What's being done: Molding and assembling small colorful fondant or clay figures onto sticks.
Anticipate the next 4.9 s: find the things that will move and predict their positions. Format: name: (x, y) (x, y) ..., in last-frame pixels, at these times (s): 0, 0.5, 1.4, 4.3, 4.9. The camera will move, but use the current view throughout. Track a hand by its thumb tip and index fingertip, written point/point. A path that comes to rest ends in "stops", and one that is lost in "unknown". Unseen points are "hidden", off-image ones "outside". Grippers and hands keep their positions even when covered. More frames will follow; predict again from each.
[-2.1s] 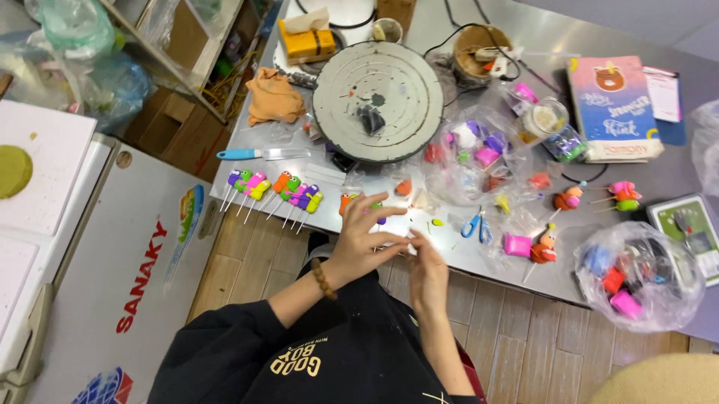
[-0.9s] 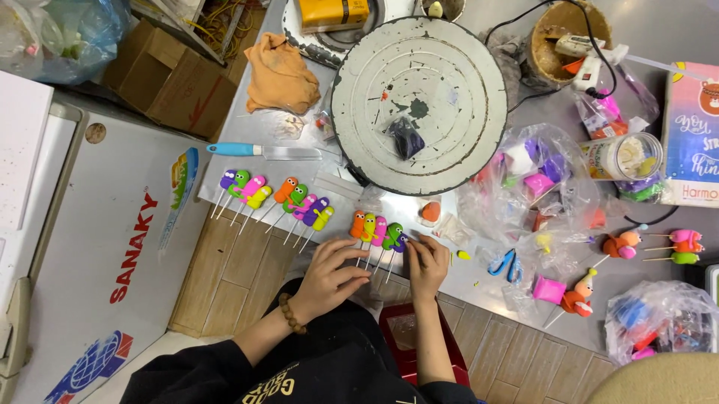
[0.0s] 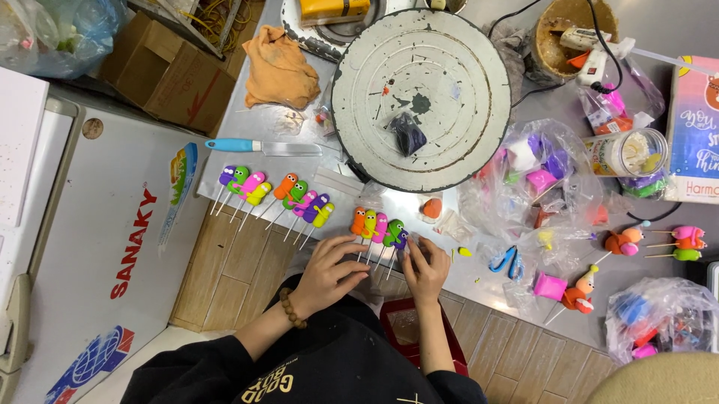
left hand: (367, 272)/(369, 268) (366, 274)/(368, 269) (349, 273)/(349, 270) unknown
right hand: (405, 250)/(408, 239) (402, 252)/(410, 236) (427, 240)/(434, 238) outside outside

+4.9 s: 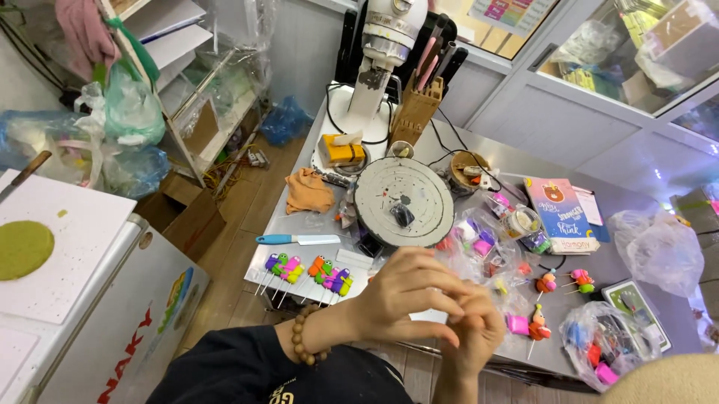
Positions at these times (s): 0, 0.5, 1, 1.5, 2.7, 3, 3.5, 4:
left hand: (460, 339)/(458, 313) (444, 269)/(442, 266) (444, 254)/(452, 250) (471, 296)/(486, 267) (473, 312)/(483, 271) (469, 318)/(487, 275) (471, 296)/(493, 267) (477, 267)/(479, 260)
right hand: (474, 320)/(458, 320) (456, 284)/(438, 265) (487, 246)/(458, 208) (523, 276)/(501, 228) (543, 292)/(524, 235) (547, 293)/(528, 236) (540, 290)/(519, 233) (517, 270)/(493, 238)

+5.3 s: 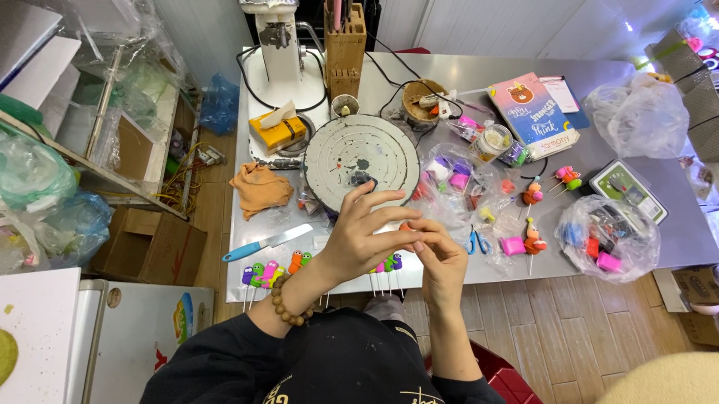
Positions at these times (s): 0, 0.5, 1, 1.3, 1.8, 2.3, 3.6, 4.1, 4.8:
left hand: (417, 245)/(419, 236) (406, 235)/(406, 232) (426, 259)/(421, 256) (426, 263)/(415, 260) (339, 253)/(332, 251) (366, 265)/(364, 261) (368, 256)/(368, 252) (360, 261)/(366, 255) (363, 263)/(367, 254)
right hand: (410, 243)/(408, 242) (425, 240)/(417, 235) (435, 230)/(426, 224) (439, 228)/(432, 223) (467, 263)/(462, 260) (451, 275)/(447, 272) stops

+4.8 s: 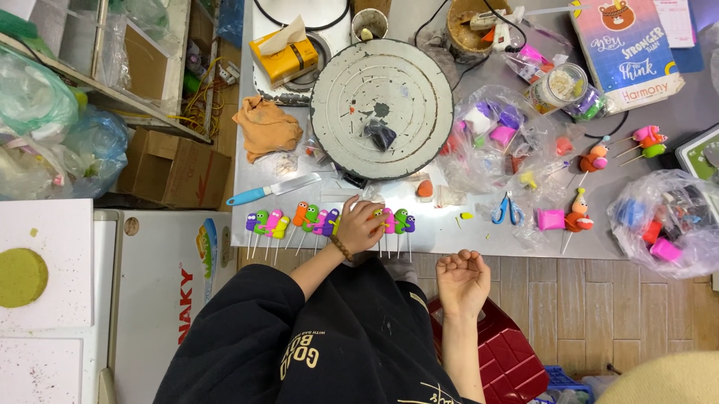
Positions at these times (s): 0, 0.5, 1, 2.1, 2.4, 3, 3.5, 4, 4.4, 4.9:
left hand: (384, 225)/(389, 216) (383, 226)/(388, 217) (382, 225)/(388, 214) (403, 266)/(404, 268) (408, 264)/(412, 259) (401, 262)/(402, 256) (393, 272)/(394, 269) (388, 274)/(388, 271) (394, 282)/(392, 272) (393, 284)/(391, 279)
right hand: (481, 257)/(477, 255) (481, 257)/(476, 254) (479, 257)/(475, 255) (405, 270)/(403, 270) (408, 260)/(406, 260) (412, 259)/(406, 261) (403, 266)/(397, 265) (401, 270)/(394, 261) (403, 270)/(394, 267) (400, 275)/(393, 274)

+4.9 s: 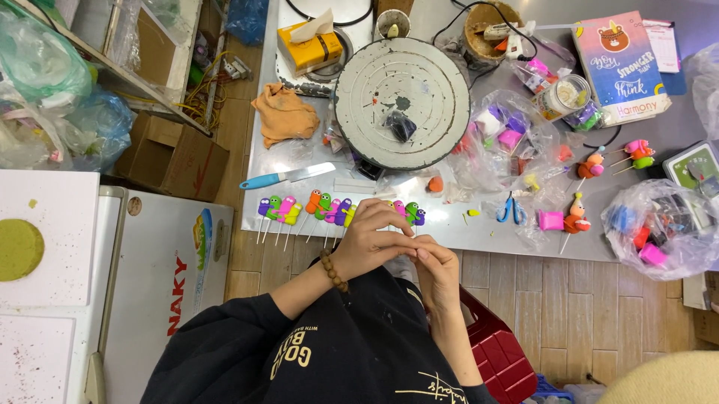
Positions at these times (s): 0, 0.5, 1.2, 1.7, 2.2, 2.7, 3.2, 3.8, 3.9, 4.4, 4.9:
left hand: (417, 251)/(416, 246) (416, 252)/(414, 245) (412, 244)/(408, 241) (431, 257)/(423, 252) (443, 267)/(446, 241) (448, 296)/(455, 253) (448, 313)/(462, 261) (452, 284)/(459, 247) (452, 267)/(457, 246) (454, 254)/(453, 248) (421, 205)/(420, 201)
right hand: (418, 249)/(410, 249) (414, 249)/(409, 247) (410, 244)/(405, 242) (440, 221)/(434, 214) (480, 210)/(478, 203) (495, 217)/(495, 210) (505, 220)/(504, 211) (509, 218)/(509, 208) (507, 218)/(506, 208) (492, 217)/(490, 209) (485, 226)/(483, 220)

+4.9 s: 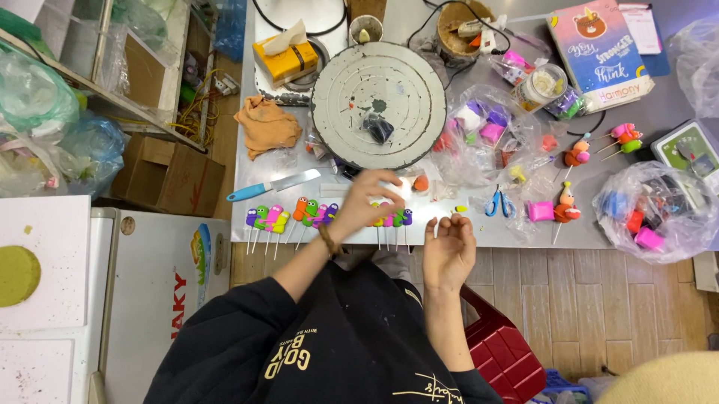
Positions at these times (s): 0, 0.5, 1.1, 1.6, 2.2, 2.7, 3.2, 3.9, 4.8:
left hand: (403, 210)/(401, 206) (385, 206)/(384, 206) (384, 205)/(382, 204) (379, 202)/(380, 198) (380, 215)/(385, 206) (394, 244)/(398, 231) (400, 258)/(399, 258) (392, 275)/(388, 269) (383, 249)/(386, 237)
right hand: (468, 227)/(464, 221) (473, 242)/(470, 237) (473, 243)/(470, 238) (473, 244)/(470, 238) (470, 245)/(467, 239) (422, 246)/(419, 244) (398, 260)/(401, 264) (394, 263)/(401, 268) (434, 225)/(442, 224)

